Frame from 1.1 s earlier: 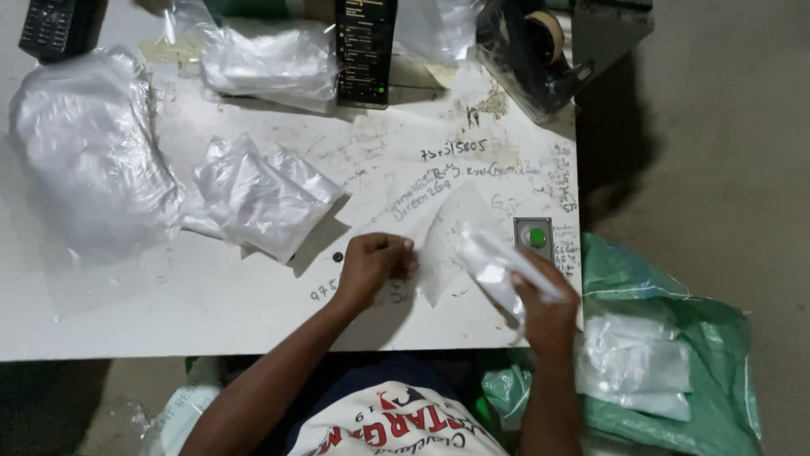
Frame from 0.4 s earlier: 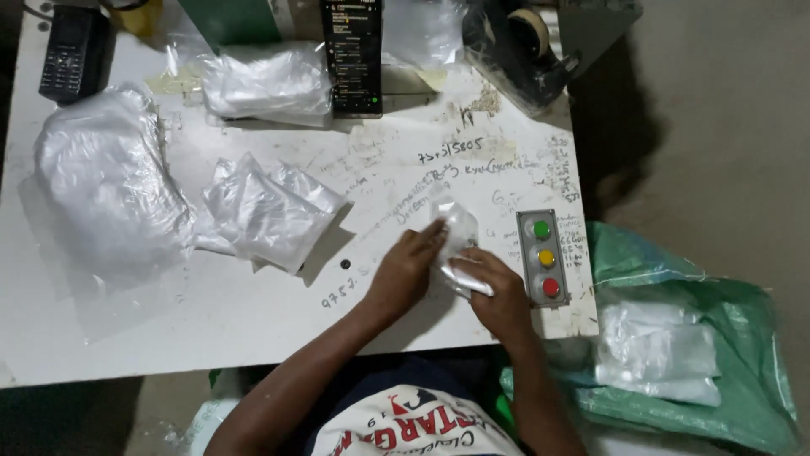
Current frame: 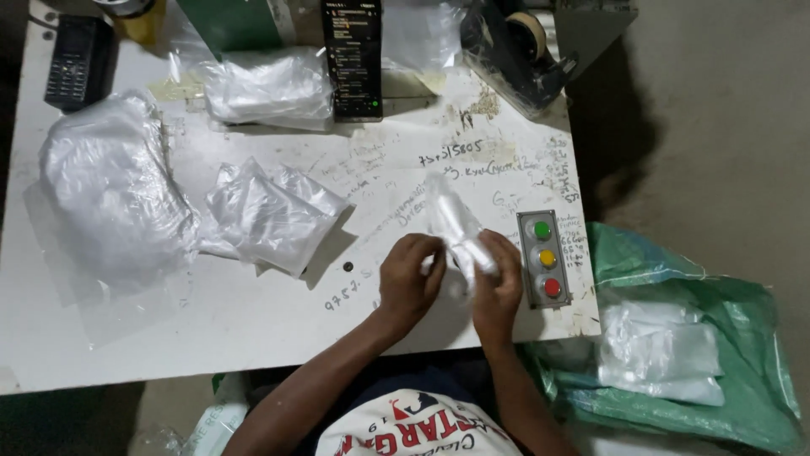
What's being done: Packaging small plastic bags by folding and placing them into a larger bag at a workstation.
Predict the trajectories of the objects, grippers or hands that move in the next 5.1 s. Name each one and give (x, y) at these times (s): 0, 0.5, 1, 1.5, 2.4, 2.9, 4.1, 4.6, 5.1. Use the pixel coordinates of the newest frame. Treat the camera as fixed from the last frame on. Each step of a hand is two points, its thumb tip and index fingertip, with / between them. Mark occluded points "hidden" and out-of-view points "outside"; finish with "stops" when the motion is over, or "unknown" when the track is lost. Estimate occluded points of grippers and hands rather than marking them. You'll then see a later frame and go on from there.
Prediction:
small folded clear plastic bag packet: (458, 234) (448, 226) (397, 238) (455, 257) (396, 332) (380, 279) (427, 236) hidden hidden
loose pile of folded plastic bags: (272, 215) (272, 215) (272, 215) (272, 215) (272, 215) (272, 215) (272, 215) (252, 215) (274, 184)
left hand: (443, 249)/(442, 246) (468, 280)/(466, 271) (401, 266)/(400, 231) (434, 260)/(439, 255) (391, 302)/(387, 299) (373, 272)/(372, 279) (408, 253)/(407, 257) (226, 246)/(183, 215) (271, 209)/(245, 174)
right hand: (476, 251)/(483, 235) (473, 244)/(454, 257) (421, 266)/(417, 229) (440, 288)/(443, 253) (407, 298)/(413, 298) (503, 175)/(494, 158) (417, 248)/(426, 245) (263, 225)/(277, 173) (343, 179)/(342, 170)

